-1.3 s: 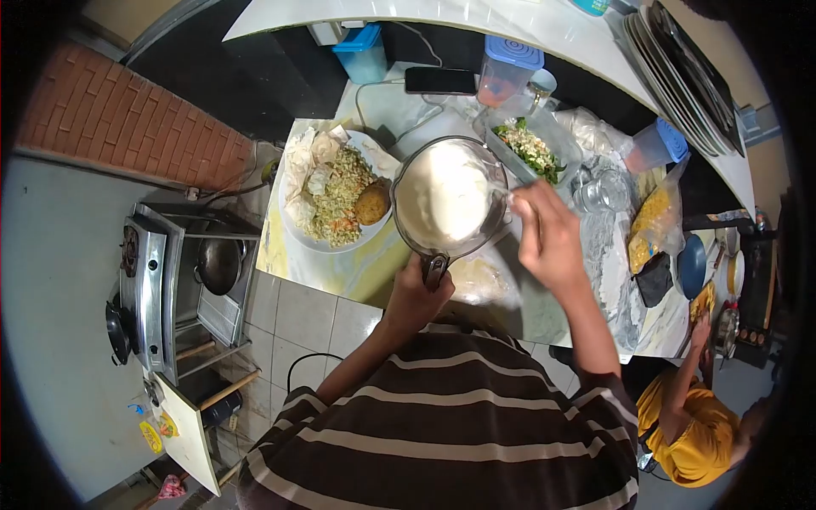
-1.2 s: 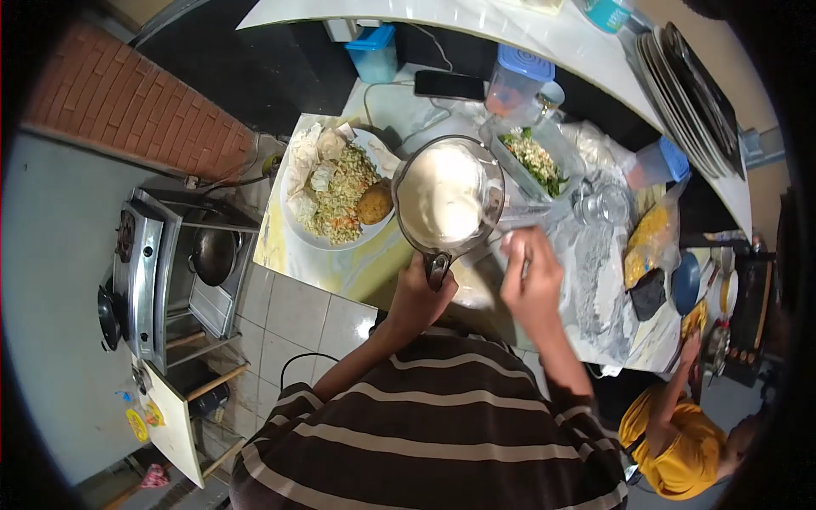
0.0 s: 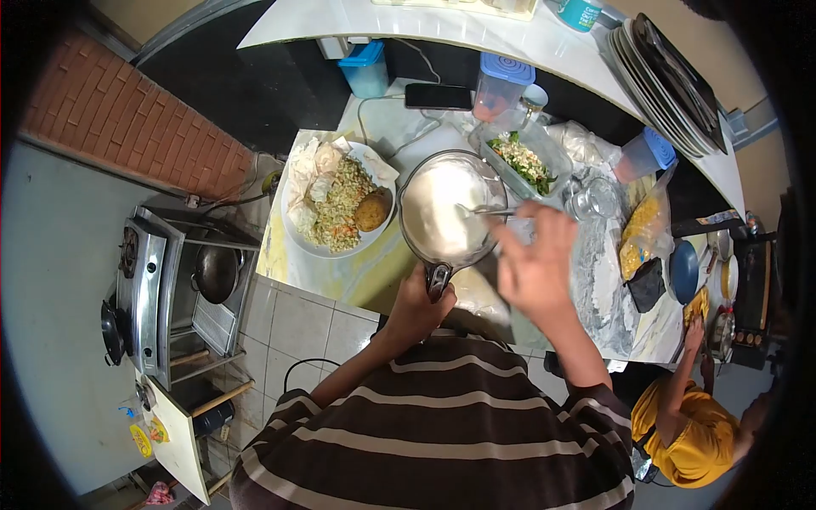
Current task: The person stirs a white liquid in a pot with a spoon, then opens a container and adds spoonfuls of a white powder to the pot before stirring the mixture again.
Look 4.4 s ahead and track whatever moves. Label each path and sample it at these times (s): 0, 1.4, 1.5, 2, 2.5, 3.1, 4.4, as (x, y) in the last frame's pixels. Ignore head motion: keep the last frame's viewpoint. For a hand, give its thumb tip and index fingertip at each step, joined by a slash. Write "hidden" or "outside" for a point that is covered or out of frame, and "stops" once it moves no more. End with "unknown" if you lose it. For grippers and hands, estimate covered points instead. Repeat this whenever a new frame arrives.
right hand: (510, 242)/(509, 211) (494, 251)/(475, 223) (507, 247)/(486, 220) (504, 251)/(483, 224) (488, 283)/(467, 250) (539, 232)/(529, 207) unknown

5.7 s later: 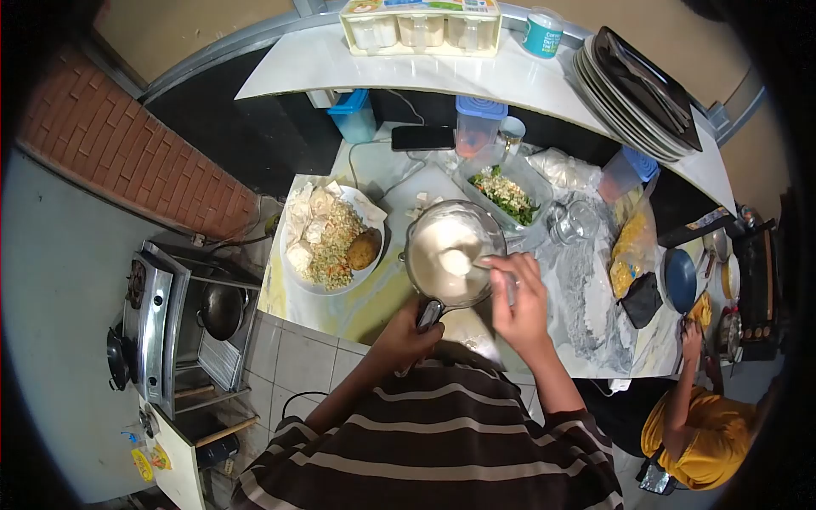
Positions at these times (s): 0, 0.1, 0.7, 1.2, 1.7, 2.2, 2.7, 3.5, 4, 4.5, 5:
steel saucepan with black handle: (455, 254) (468, 263) (535, 283) stops
metal spoon: (479, 264) (505, 272) (553, 298) stops
small clear seasoning container with white hinged lid: (421, 31) (421, 31) (421, 31) (421, 31) (421, 31) (425, 36) (418, 56) (409, 256) (418, 302) stops
left hand: (444, 327)/(439, 302) (451, 324)/(443, 317) (509, 324)/(499, 317) (414, 203)/(401, 196) (296, 183)/(291, 179) (333, 71)/(328, 64) (383, 70)/(397, 83) (387, 297)/(390, 288) (398, 324)/(396, 317) (402, 324)/(407, 326) (399, 317)/(403, 323)
right hand: (495, 274)/(491, 263) (518, 275)/(515, 263) (552, 322)/(557, 313) (556, 270)/(564, 262) (407, 30)/(433, 24) (413, 32)/(439, 31) (407, 79)/(432, 73) (394, 295)/(407, 298) (396, 334)/(407, 327) (460, 374)/(453, 365) (514, 375)/(505, 366)

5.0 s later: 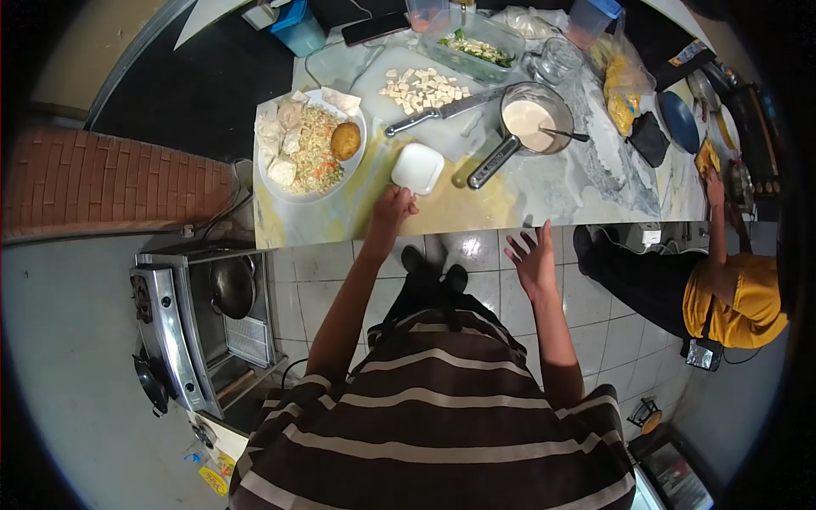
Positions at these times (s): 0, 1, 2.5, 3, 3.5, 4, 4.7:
small clear seasoning container with white hinged lid: (417, 170) (429, 185) (466, 115) (500, 108) (511, 90) (508, 74) (511, 77)
small white plastic spoon: hidden (415, 148) (490, 78) (531, 70) (554, 42) (547, 38) (546, 46)
left hand: (404, 188)/(411, 197) (402, 214)/(404, 212) (431, 138)/(443, 123) (477, 128)/(484, 112) (487, 104)/(492, 90) (489, 78)/(491, 69) (488, 83)/(493, 75)
right hand: (549, 223)/(535, 223) (414, 150)/(414, 138) (523, 100)/(518, 86) (560, 94)/(546, 68) (572, 57)/(568, 43) (553, 40)/(555, 40) (560, 45)/(562, 46)

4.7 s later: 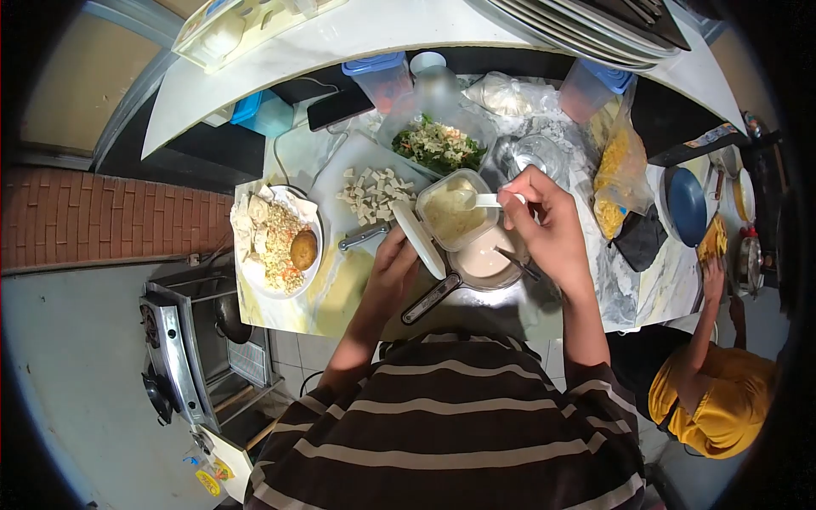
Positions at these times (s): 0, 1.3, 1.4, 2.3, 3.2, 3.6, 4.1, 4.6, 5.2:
small clear seasoning container with white hinged lid: (456, 210) (448, 225) (451, 226) (453, 228) (455, 231) (455, 229) (452, 230) (449, 232) (455, 236)
small white plastic spoon: (486, 200) (480, 212) (475, 215) (459, 226) (476, 221) (474, 220) (497, 232) (501, 228) (488, 227)
left hand: (412, 245)/(424, 225) (408, 256)/(422, 230) (416, 263)/(427, 237) (419, 268)/(427, 236) (413, 265)/(426, 242) (412, 260)/(424, 236) (406, 260)/(421, 238) (405, 261)/(418, 236) (411, 262)/(428, 242)
right hand: (506, 197)/(509, 197) (498, 209)/(504, 209) (496, 215)/(503, 211) (482, 222)/(485, 217) (499, 222)/(504, 221) (496, 220)/(499, 218) (522, 228)/(527, 230) (521, 221)/(523, 226) (513, 220)/(515, 218)

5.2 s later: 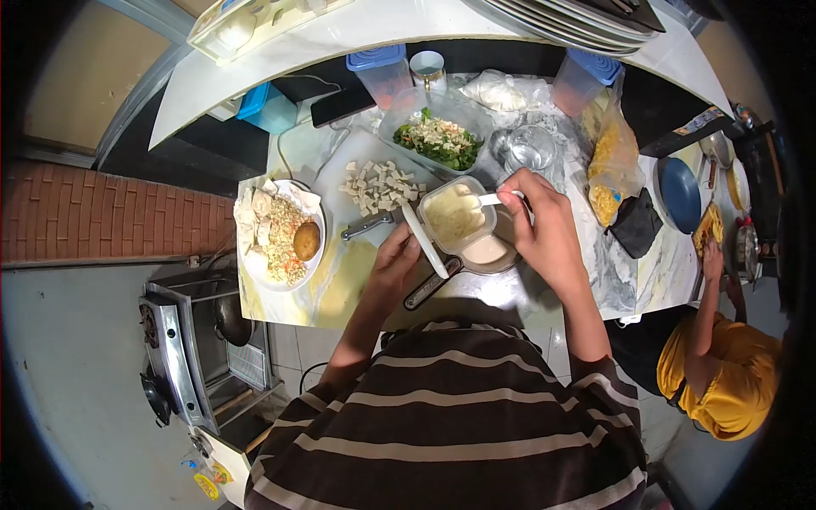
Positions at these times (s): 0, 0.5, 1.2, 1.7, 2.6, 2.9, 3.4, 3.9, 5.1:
small clear seasoning container with white hinged lid: (456, 214) (457, 217) (458, 221) (457, 218) (455, 221) (440, 216) (405, 215) (419, 225) (441, 286)
small white plastic spoon: (487, 200) (474, 206) (463, 214) (491, 205) (492, 207) (502, 203) (517, 210) (583, 233) (465, 290)
left hand: (415, 239)/(430, 221) (423, 249)/(433, 223) (425, 252)/(434, 222) (420, 250)/(429, 223) (417, 251)/(430, 228) (401, 242)/(416, 221) (371, 251)/(374, 233) (381, 262)/(386, 240) (396, 312)/(414, 295)
right hand: (511, 193)/(512, 191) (495, 202)/(498, 201) (485, 211)/(485, 204) (509, 198)/(511, 201) (509, 199)/(511, 203) (519, 195)/(521, 200) (541, 224)/(538, 209) (613, 260)/(621, 253) (487, 287)/(492, 286)

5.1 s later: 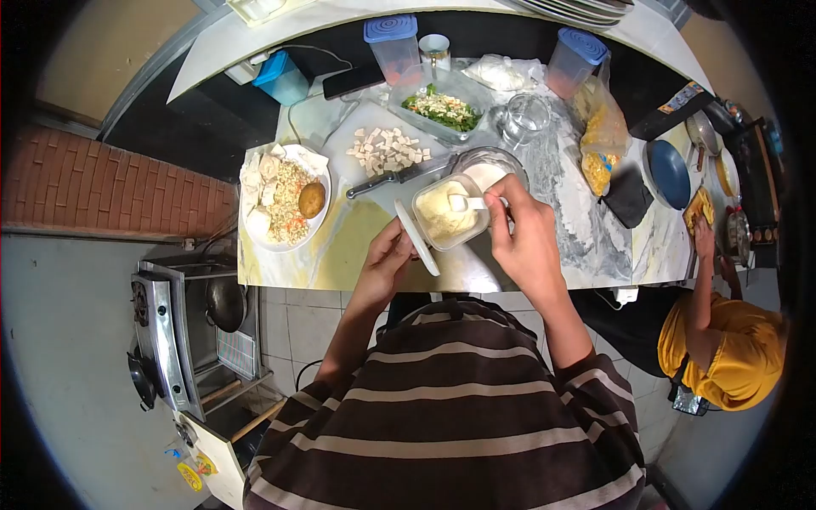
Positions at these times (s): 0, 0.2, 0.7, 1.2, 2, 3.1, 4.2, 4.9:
metal spoon: (515, 200) (515, 200) (515, 200) (515, 200) (515, 200) (515, 200) (515, 200) (505, 179)
small clear seasoning container with white hinged lid: (449, 212) (440, 209) (428, 211) (403, 207) (386, 206) outside outside hidden
small white plastic spoon: (474, 203) (479, 202) (493, 191) (450, 197) (388, 207) hidden hidden hidden
left hand: (405, 236)/(422, 222) (398, 236)/(413, 220) (391, 238)/(404, 219) (372, 239)/(377, 227) (347, 228)/(364, 218) (268, 8)/(276, 4) (369, 154)/(357, 136) (457, 231)/(453, 238)
right hand: (495, 200)/(499, 199) (499, 193)/(503, 195) (515, 182)/(517, 186) (533, 173)/(531, 166) (423, 187)/(429, 140) outside (523, 200)/(536, 187) (532, 191)/(530, 191)

